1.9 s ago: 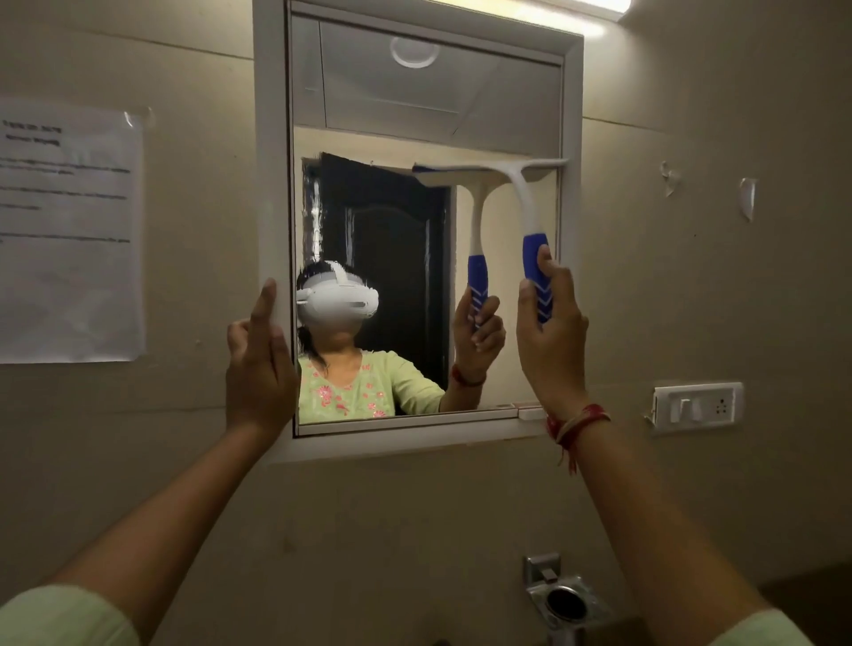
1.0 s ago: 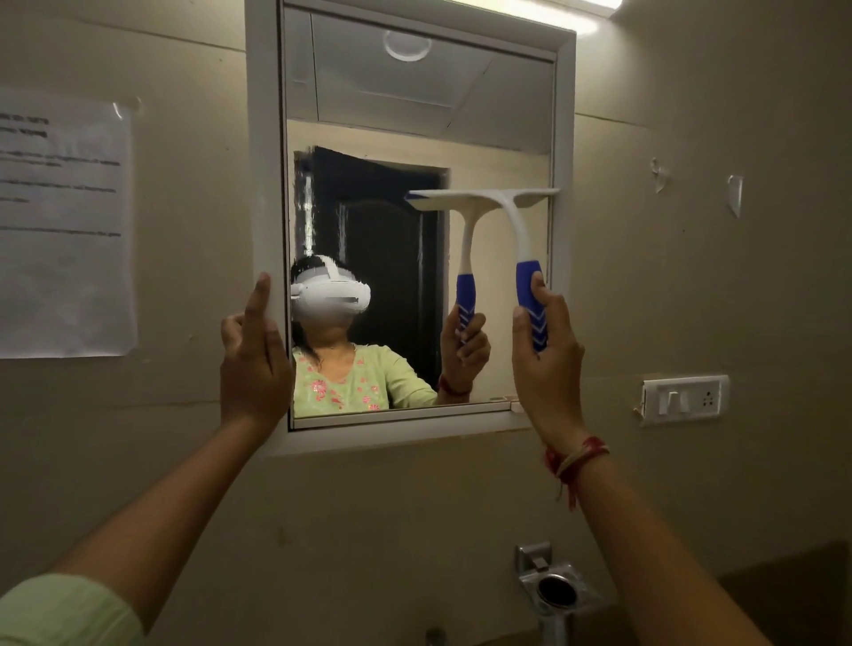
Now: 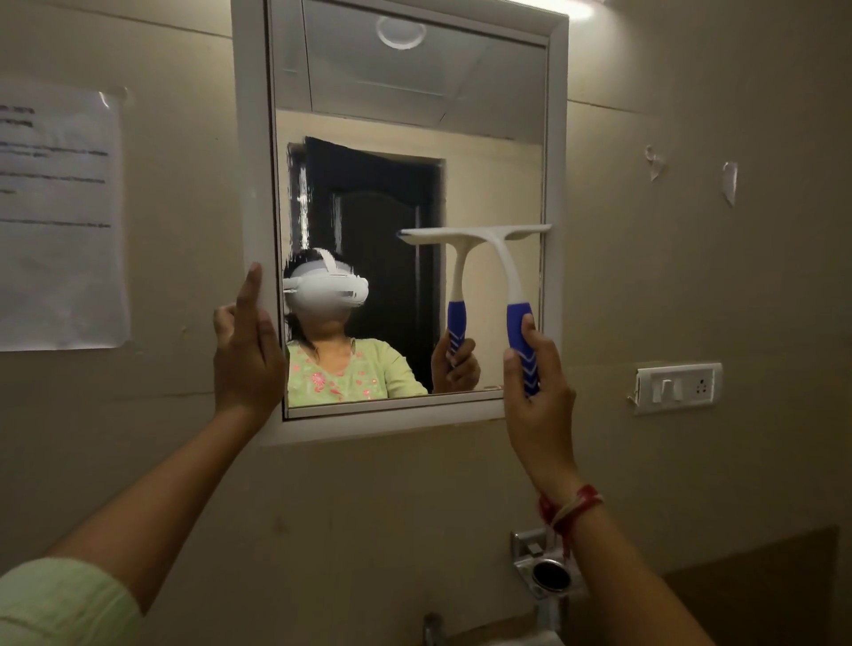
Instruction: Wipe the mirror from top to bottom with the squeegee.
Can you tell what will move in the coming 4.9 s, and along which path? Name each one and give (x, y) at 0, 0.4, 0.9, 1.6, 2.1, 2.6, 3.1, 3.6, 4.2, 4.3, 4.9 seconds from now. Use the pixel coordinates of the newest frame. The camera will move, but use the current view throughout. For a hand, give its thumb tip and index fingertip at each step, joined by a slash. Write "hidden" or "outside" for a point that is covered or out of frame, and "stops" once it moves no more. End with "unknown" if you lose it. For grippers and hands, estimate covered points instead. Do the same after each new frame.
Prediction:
white squeegee with blue handle: (518, 301) (516, 348) (515, 382) (514, 374) (515, 419) (510, 448) (511, 469) (518, 481) (486, 248) (471, 212) (422, 80)
right hand: (507, 357)/(521, 319) (505, 409)/(521, 369) (501, 444)/(513, 406) (502, 434)/(513, 400) (505, 483)/(509, 447) (495, 514)/(506, 469) (495, 538)/(507, 490) (508, 552)/(517, 503) (479, 320)/(501, 270) (467, 286)/(486, 232) (409, 140)/(438, 87)

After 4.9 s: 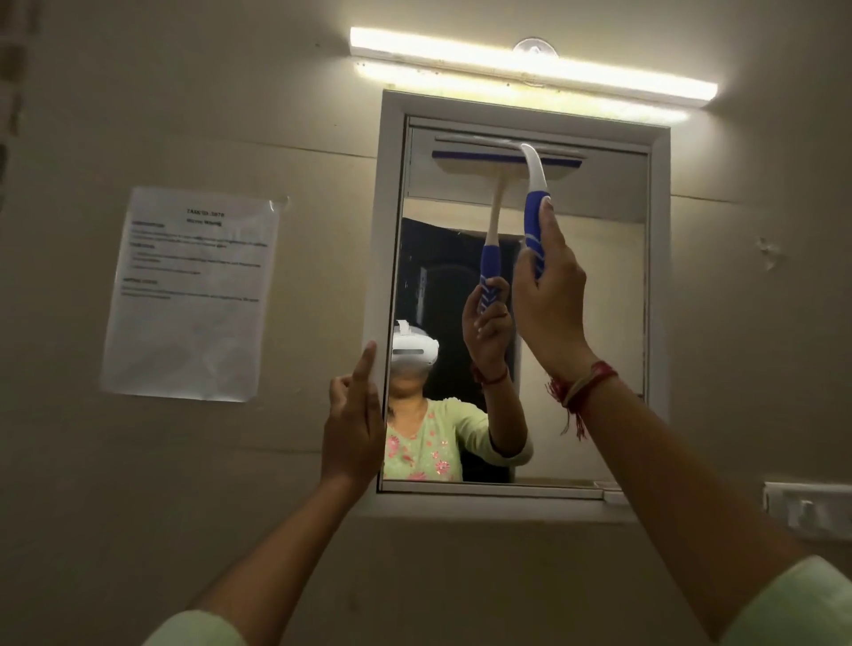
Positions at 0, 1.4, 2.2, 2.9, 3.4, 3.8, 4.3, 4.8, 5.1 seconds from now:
white squeegee with blue handle: (538, 196) (497, 246) (493, 381) (489, 469) (484, 555) (483, 593) (486, 604) (561, 439) (601, 297)
right hand: (522, 244)/(552, 200) (475, 300)/(507, 250) (468, 453)/(507, 399) (465, 553)/(495, 488) outside/(490, 575) outside/(489, 611) outside/(502, 627) (559, 511)/(581, 454) (601, 354)/(622, 310)

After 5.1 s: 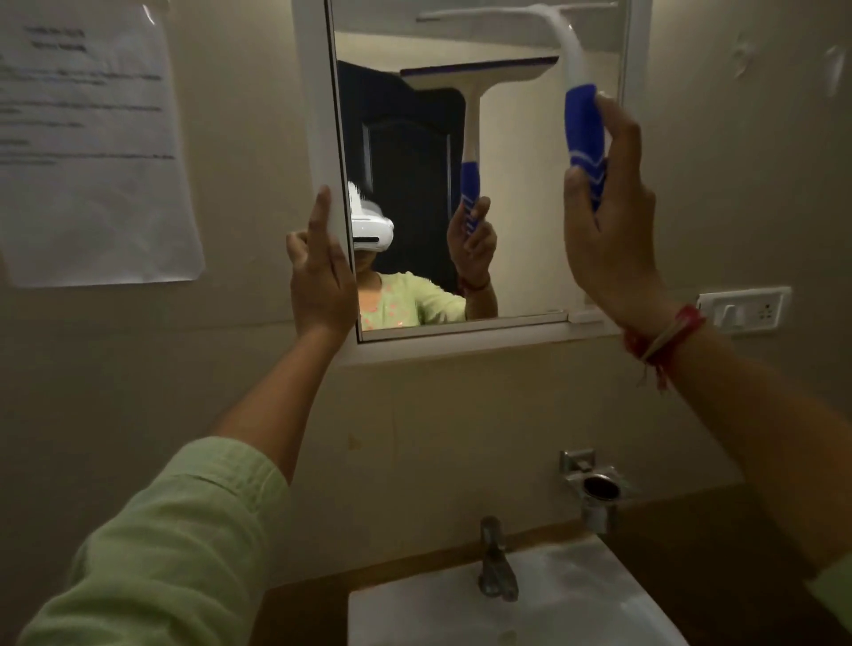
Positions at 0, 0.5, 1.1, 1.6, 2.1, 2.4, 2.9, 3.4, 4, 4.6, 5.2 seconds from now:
white squeegee with blue handle: (580, 91) outside outside (573, 34) (564, 146) (561, 214) (559, 310) (561, 367) (567, 392) (624, 143) outside
right hand: (578, 160)/(602, 106) (573, 37)/outside (544, 9)/outside (556, 102)/(594, 30) (547, 210)/(587, 147) (547, 279)/(582, 220) (546, 377)/(573, 322) (551, 434)/(577, 379) (561, 459)/(583, 403) (612, 209)/(636, 159) (580, 48)/outside

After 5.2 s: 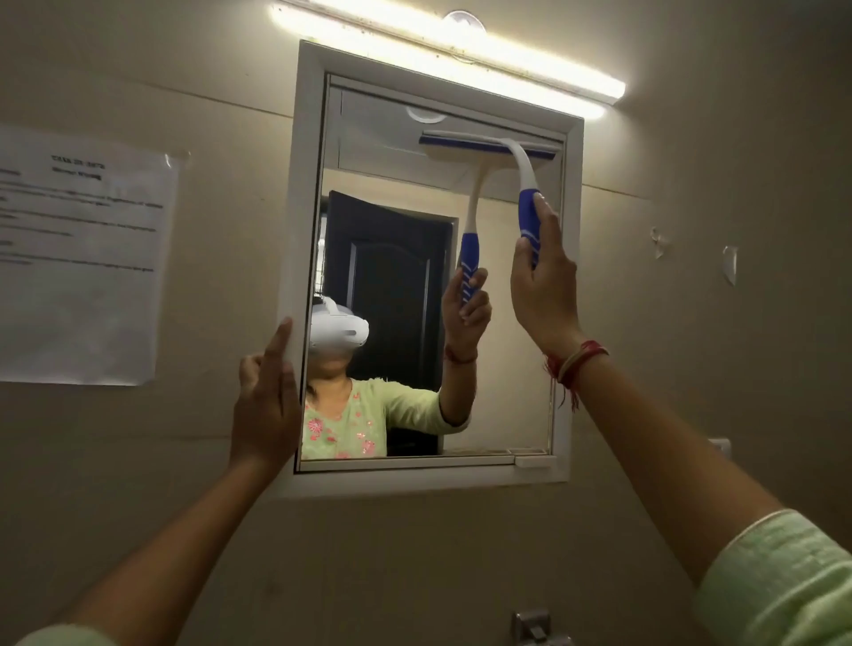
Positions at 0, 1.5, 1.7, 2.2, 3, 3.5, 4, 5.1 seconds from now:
white squeegee with blue handle: (528, 192) (535, 325) (534, 355) (533, 411) (527, 516) (523, 551) (524, 562) (547, 510)
left hand: (286, 364)/(283, 318) (283, 363)/(283, 320) (283, 362)/(282, 319) (280, 362)/(282, 320) (281, 381)/(279, 342) (277, 396)/(271, 357) (277, 396)/(271, 357) (279, 395)/(280, 354)
right hand: (519, 237)/(540, 198) (524, 378)/(554, 334) (520, 410)/(547, 365) (521, 470)/(546, 421) (510, 590)/(533, 533) (505, 622)/(534, 567) (507, 638)/(534, 578) (534, 588)/(563, 536)

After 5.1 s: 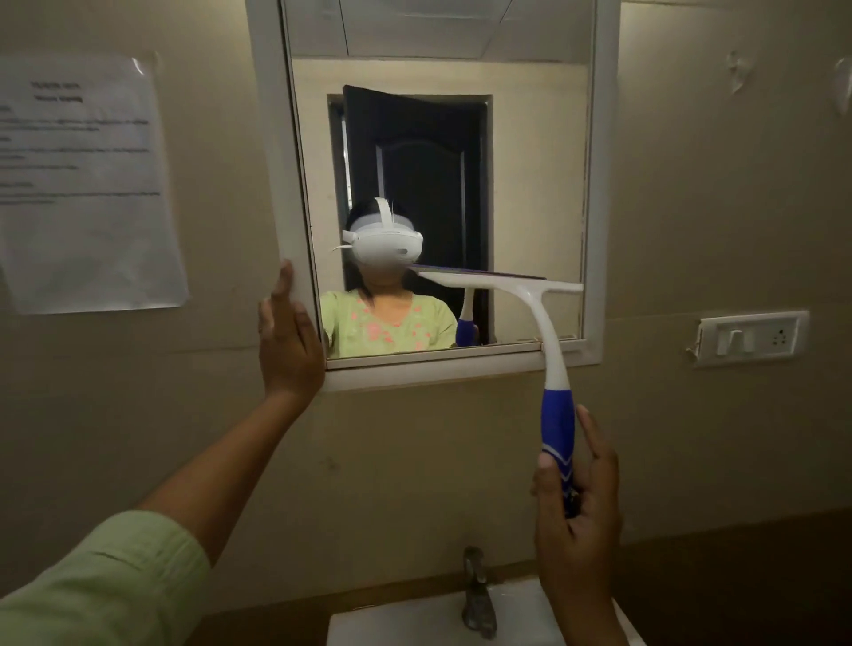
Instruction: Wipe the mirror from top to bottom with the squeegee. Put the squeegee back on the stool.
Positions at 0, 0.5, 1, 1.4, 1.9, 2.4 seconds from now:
white squeegee with blue handle: (556, 386) (472, 396) (251, 558) outside outside outside
left hand: (294, 301)/(287, 262) (275, 320)/(271, 281) outside/(51, 619) outside outside outside
right hand: (542, 456)/(573, 409) (472, 475)/(489, 425) (278, 639)/(277, 581) outside outside outside

